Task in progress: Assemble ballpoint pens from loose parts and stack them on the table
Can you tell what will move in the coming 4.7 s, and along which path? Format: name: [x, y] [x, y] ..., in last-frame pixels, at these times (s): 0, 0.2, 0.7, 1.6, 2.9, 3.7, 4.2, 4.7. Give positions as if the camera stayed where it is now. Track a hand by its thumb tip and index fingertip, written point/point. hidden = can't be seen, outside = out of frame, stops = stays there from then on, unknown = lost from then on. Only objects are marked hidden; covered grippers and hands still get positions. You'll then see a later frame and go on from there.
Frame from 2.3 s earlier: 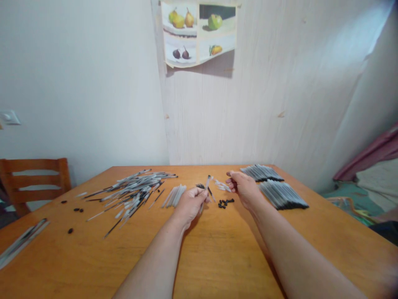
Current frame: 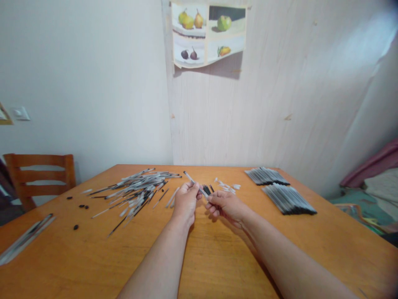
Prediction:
clear pen with black end plug: [197, 186] [197, 186] [197, 186] [197, 187] [201, 185] [211, 191] [214, 188] [242, 174]
left hand: [200, 182]/[199, 185] [201, 183]/[200, 185] [200, 183]/[199, 186] [199, 183]/[199, 187] [206, 187]/[206, 184] [204, 194]/[207, 191] [203, 192]/[202, 182] [202, 191]/[200, 184]
right hand: [208, 198]/[209, 202] [208, 197]/[210, 200] [208, 196]/[211, 199] [208, 195]/[211, 199] [218, 187]/[219, 193] [221, 192]/[222, 198] [226, 192]/[228, 196] [254, 179]/[252, 182]

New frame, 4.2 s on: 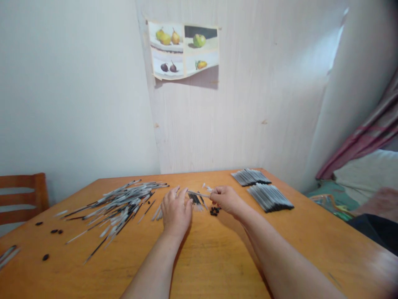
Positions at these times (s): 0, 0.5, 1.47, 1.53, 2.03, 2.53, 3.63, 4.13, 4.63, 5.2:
clear pen with black end plug: [200, 195] [227, 178] hidden hidden hidden hidden hidden hidden hidden hidden
left hand: [190, 200]/[189, 190] [189, 200]/[187, 192] [189, 200]/[187, 193] [189, 200]/[187, 193] [189, 199]/[186, 194] [189, 199]/[186, 194] [177, 194]/[177, 191] [158, 192]/[158, 190] [155, 193]/[155, 191] [157, 192]/[158, 193]
right hand: [212, 197]/[214, 202] [238, 182]/[238, 185] [251, 177]/[250, 178] [251, 178]/[250, 178] [249, 181]/[251, 181] [251, 182]/[252, 182] [234, 180]/[235, 183] [192, 203]/[190, 204] [171, 211]/[171, 208] [180, 211]/[180, 212]

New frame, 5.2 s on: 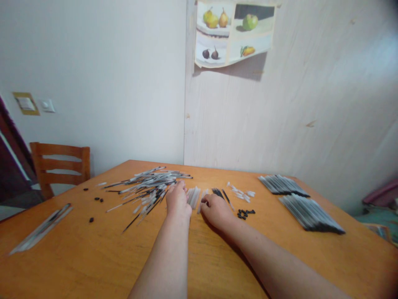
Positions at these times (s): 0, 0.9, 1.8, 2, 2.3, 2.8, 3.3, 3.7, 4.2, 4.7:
clear pen barrel: [202, 201] [211, 189] [207, 184] [207, 184] [208, 184] [210, 184] [220, 189] [227, 199] [230, 202] [230, 203]
black ink refill: [226, 198] hidden hidden hidden [228, 198] [229, 197] [240, 187] [257, 185] [259, 183] [244, 194]
left hand: [185, 181]/[184, 182] [207, 195]/[214, 185] [209, 187]/[213, 184] [209, 187]/[213, 184] [209, 187]/[213, 183] [211, 187]/[213, 183] [221, 193]/[221, 195] [232, 204]/[232, 209] [235, 208]/[234, 212] [236, 207]/[235, 211]
right hand: [204, 205]/[203, 205] [216, 197]/[217, 198] unknown

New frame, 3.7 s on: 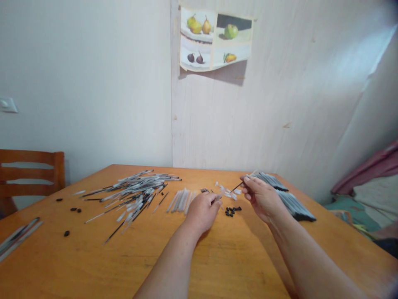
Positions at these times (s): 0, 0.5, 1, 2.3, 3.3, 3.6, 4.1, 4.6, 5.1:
black ink refill: [241, 183] [242, 181] [229, 192] hidden hidden hidden hidden hidden hidden
black pen end plug: hidden hidden hidden [233, 208] [231, 194] stops
right hand: [244, 178]/[242, 180] [245, 177]/[241, 179] [235, 184]/[230, 186] [236, 212]/[237, 213] [234, 197]/[232, 195] [233, 198]/[231, 196] [232, 199]/[230, 198] [231, 197]/[232, 200] [228, 194]/[237, 205]

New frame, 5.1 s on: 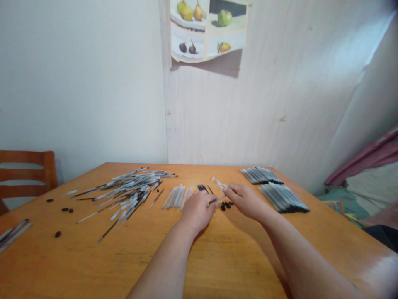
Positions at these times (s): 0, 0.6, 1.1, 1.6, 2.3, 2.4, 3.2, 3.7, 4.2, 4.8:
black pen end plug: [225, 192] [225, 192] [225, 190] [225, 188] [225, 186] stops
left hand: [217, 203]/[218, 205] [218, 203]/[217, 207] [220, 202]/[219, 209] [221, 202]/[219, 209] [221, 202]/[222, 207] [222, 201]/[224, 204] [222, 196]/[221, 200] [223, 199]/[218, 202] stops
right hand: [223, 189]/[232, 200] [224, 188]/[230, 197] [224, 185]/[227, 194] [225, 184]/[226, 192] [227, 182]/[225, 189] [227, 184]/[223, 187] stops

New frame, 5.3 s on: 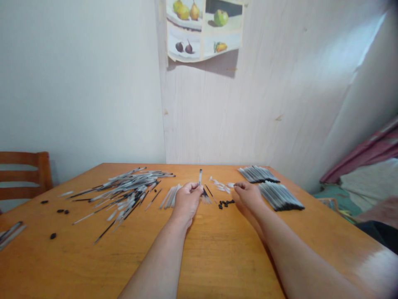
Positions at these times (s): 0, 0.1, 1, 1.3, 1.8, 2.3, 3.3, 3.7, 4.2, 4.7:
clear pen barrel: [199, 186] [199, 186] [196, 186] [189, 183] [192, 185] [194, 185] [194, 185] [196, 184] [203, 184] [210, 189]
black pen end plug: [201, 170] [200, 170] [195, 168] [176, 171] [177, 172] [179, 173] [179, 173] [182, 169] [207, 170] [220, 185]
translucent pen tip cone: hidden hidden [231, 191] [211, 195] [208, 197] [207, 196] [208, 195] [207, 196] hidden hidden
left hand: [205, 186]/[204, 187] [204, 186]/[204, 186] [202, 184]/[201, 183] [193, 180]/[191, 181] [195, 180]/[193, 183] [198, 181]/[195, 185] [198, 181]/[196, 184] [201, 182]/[198, 181] [208, 188]/[208, 183] [207, 196]/[211, 193]
right hand: [236, 187]/[234, 190] [234, 190]/[232, 193] [233, 191]/[234, 195] [214, 197]/[216, 202] [207, 197]/[210, 203] [207, 196]/[209, 198] [206, 195]/[208, 198] [204, 197]/[207, 200] [216, 185]/[217, 190] [221, 183]/[220, 189]

